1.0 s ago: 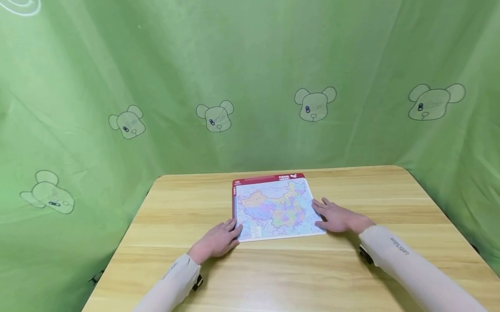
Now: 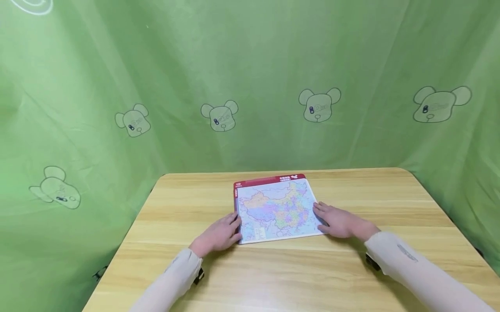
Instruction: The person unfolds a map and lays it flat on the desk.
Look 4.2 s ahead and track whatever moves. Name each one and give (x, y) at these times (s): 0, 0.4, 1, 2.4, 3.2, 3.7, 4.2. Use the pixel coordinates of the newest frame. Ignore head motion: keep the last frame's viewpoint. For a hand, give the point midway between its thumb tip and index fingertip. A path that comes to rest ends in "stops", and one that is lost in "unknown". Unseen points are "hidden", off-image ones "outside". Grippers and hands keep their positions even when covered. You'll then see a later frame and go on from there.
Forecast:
left hand: (254, 224) (251, 216) (251, 213) (255, 225) (256, 229) (256, 232) (256, 235)
right hand: (326, 215) (330, 227) (338, 240) (337, 227) (336, 225) stops

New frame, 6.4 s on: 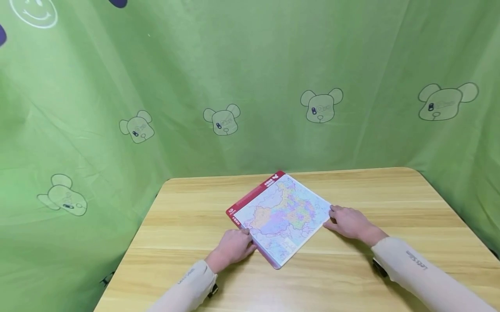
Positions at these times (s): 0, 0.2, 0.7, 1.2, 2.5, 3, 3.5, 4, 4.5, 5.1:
left hand: (266, 242) (264, 243) (262, 232) (253, 223) (254, 223) (257, 228) (256, 233) (258, 236) stops
right hand: (339, 222) (339, 224) (337, 217) (336, 220) (326, 236) (329, 232) (330, 229) (332, 227) (334, 223) (334, 221)

